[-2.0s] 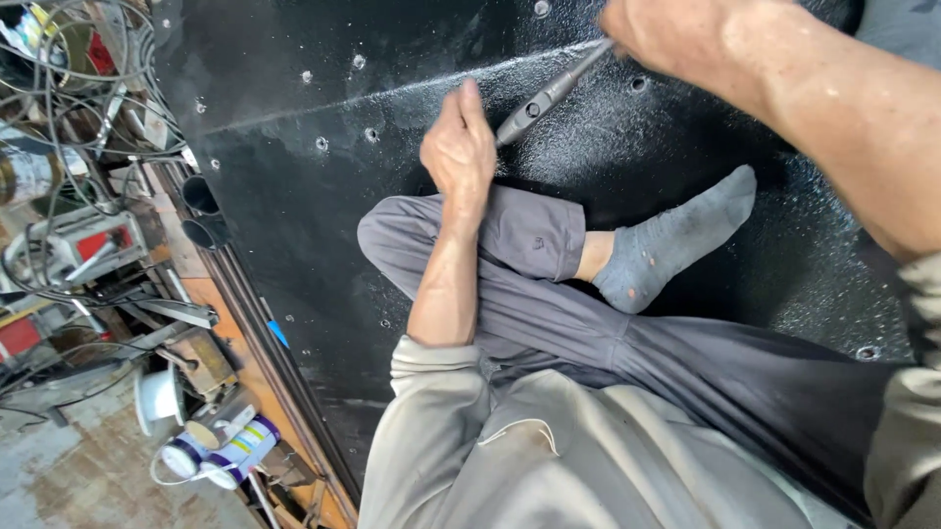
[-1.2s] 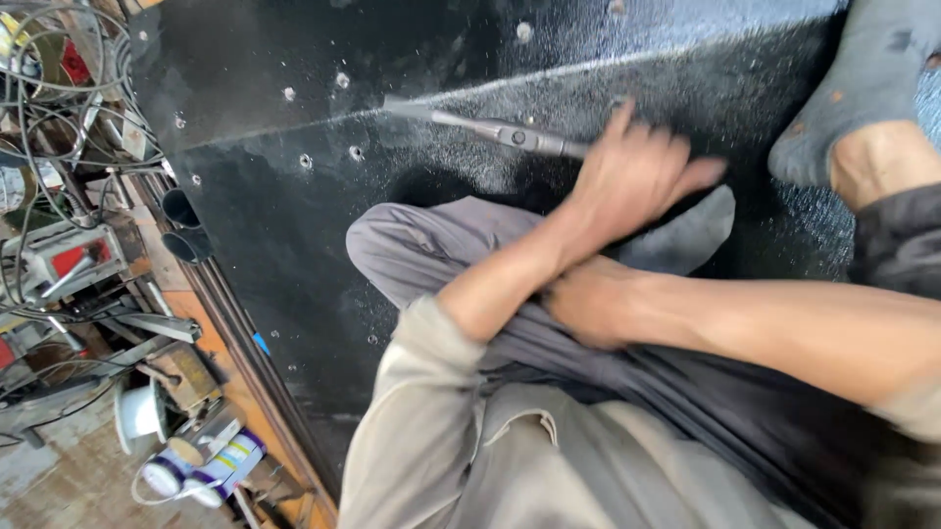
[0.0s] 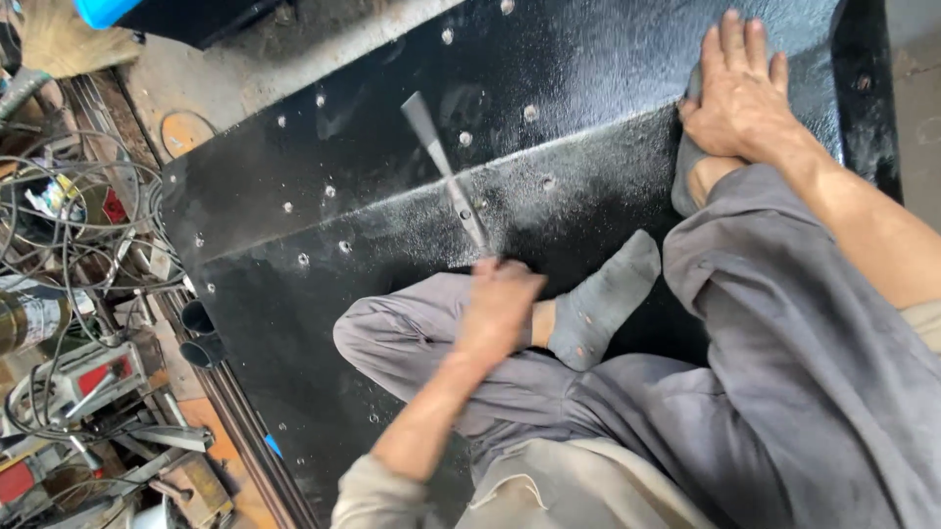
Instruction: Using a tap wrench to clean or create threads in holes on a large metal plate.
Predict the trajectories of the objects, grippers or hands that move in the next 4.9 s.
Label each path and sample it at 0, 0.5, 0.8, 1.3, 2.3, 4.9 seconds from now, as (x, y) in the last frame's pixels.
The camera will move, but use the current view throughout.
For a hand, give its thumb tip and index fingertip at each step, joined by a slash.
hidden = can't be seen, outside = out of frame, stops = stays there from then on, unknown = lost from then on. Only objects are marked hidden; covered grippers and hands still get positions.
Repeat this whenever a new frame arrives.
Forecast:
steel tap wrench with gold tap: (465, 213) (453, 206) (456, 205) (442, 221) (456, 223) (465, 214)
left hand: (526, 290)/(531, 273) (419, 119)/(418, 114) (494, 293)/(519, 261) (336, 220)/(332, 218) (422, 280)/(415, 269) (455, 297)/(440, 251)
right hand: (684, 104)/(716, 20) (668, 103)/(714, 14) (668, 102)/(725, 7) (657, 114)/(709, 24) (662, 119)/(697, 116) (765, 163)/(760, 164)

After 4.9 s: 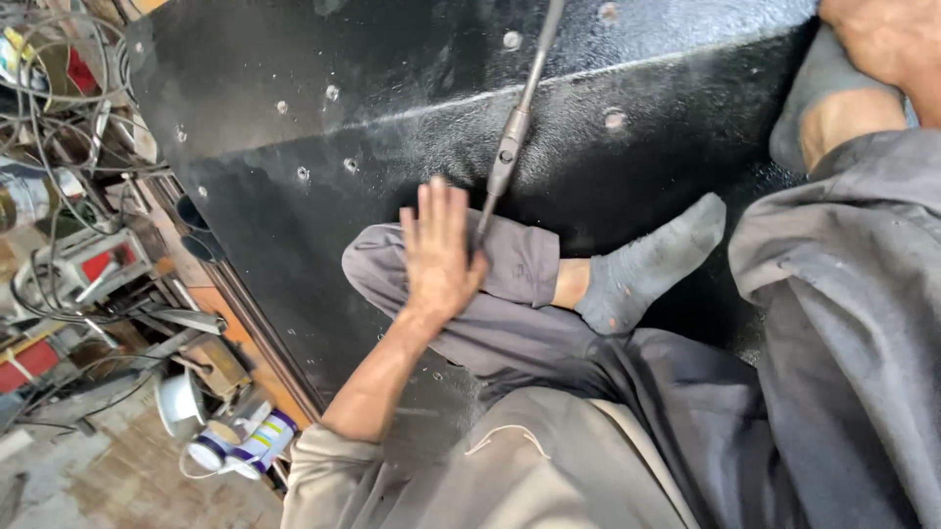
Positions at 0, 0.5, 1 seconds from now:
left hand: (484, 252)/(472, 198) (600, 251)/(568, 244) (472, 89)/(458, 103)

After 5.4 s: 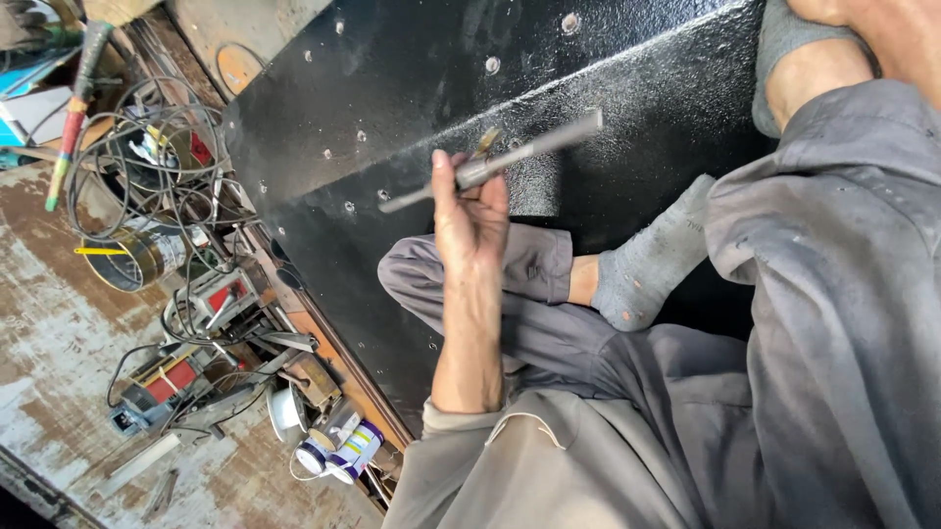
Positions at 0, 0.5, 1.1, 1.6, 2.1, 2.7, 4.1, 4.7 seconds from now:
steel tap wrench with gold tap: (473, 172) (366, 308) outside outside outside outside outside outside
left hand: (436, 160)/(461, 162) (359, 279)/(371, 278) outside outside outside outside outside outside

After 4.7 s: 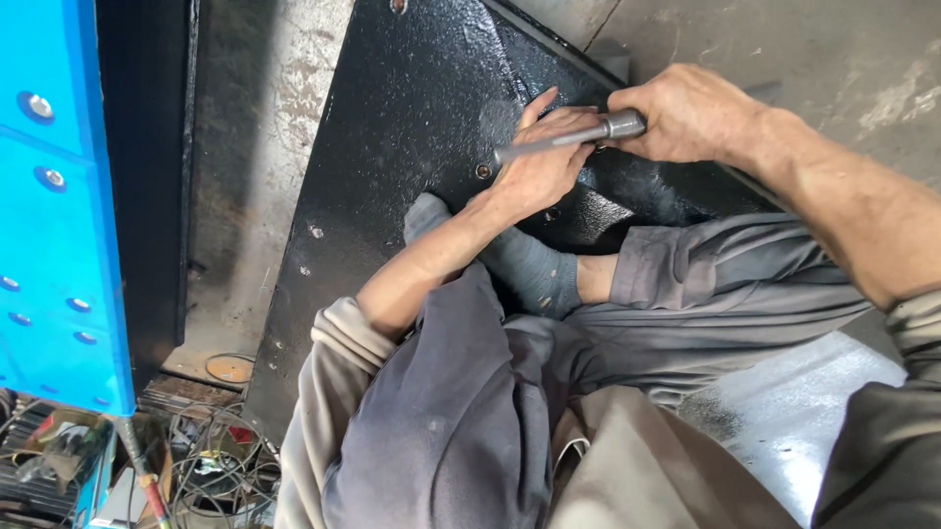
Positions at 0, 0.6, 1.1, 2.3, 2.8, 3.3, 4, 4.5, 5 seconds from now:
steel tap wrench with gold tap: (628, 123) (657, 113) (656, 142) (659, 129) (638, 121) (628, 133) (655, 103) (663, 117) (654, 137)
left hand: (590, 148)/(606, 127) (622, 154)/(615, 123) (619, 155)/(616, 132) (562, 139)/(599, 108) (566, 147)/(597, 130) (570, 145)/(595, 132) (572, 147)/(599, 132) (643, 237)/(618, 249) (645, 274)/(629, 279)
right hand: (614, 145)/(628, 127) (609, 125)/(629, 140) (689, 133)/(623, 94) (634, 137)/(658, 87) (618, 140)/(653, 114) (623, 150)/(641, 125) (623, 128)/(651, 107) (622, 106)/(640, 110) (681, 146)/(643, 97)

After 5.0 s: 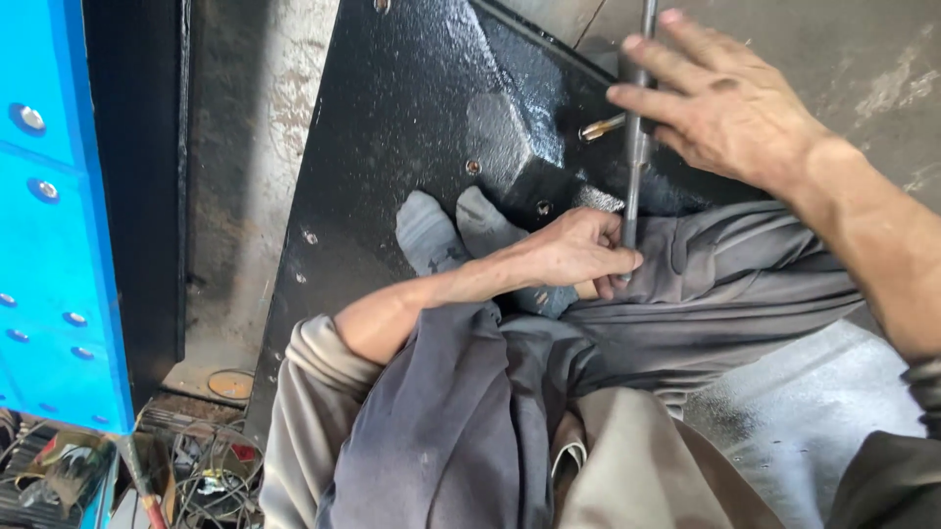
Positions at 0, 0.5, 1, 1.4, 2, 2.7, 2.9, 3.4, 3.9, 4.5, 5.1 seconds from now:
steel tap wrench with gold tap: (638, 118) (630, 123) (639, 109) (652, 116) (608, 115) (637, 130) (639, 129) (617, 125) (626, 144) (594, 125) (602, 109)
left hand: (638, 259)/(623, 266) (538, 200)/(530, 205) outside/(654, 8) (630, 72)/(632, 10) (523, 89)/(528, 52) (514, 86)/(516, 40) (513, 87)/(516, 42) (514, 93)/(519, 51) (521, 84)/(526, 39) (512, 85)/(515, 44) (511, 83)/(514, 41)
right hand: (666, 125)/(624, 76) (641, 141)/(647, 100) (608, 118)/(625, 123) (582, 290)/(596, 235) outside (595, 279)/(608, 236) (506, 234)/(513, 209) (718, 15)/(714, 36) (568, 292)/(602, 279) outside (595, 252)/(610, 246)

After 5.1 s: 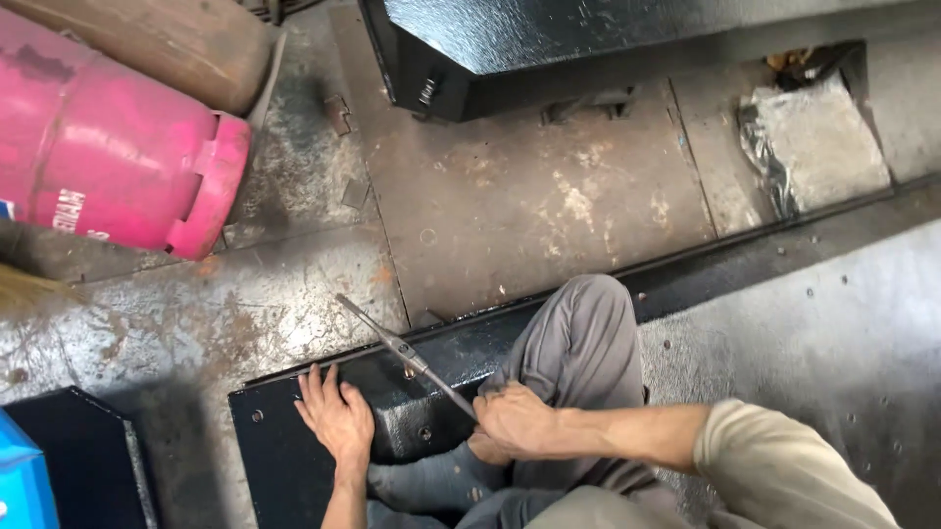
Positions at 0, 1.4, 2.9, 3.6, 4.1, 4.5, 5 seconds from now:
steel tap wrench with gold tap: (407, 353) (400, 360) (435, 344) (427, 337) (420, 337) (400, 339) (433, 337)
left hand: (346, 387)/(334, 368) (347, 384)/(329, 365) (406, 260)/(408, 271) unknown
right hand: (489, 424)/(494, 411) (332, 346)/(336, 343) (466, 446)/(486, 444) (497, 378)/(519, 364) (376, 281)/(385, 285) (395, 455)/(380, 447) (453, 289)/(451, 271)

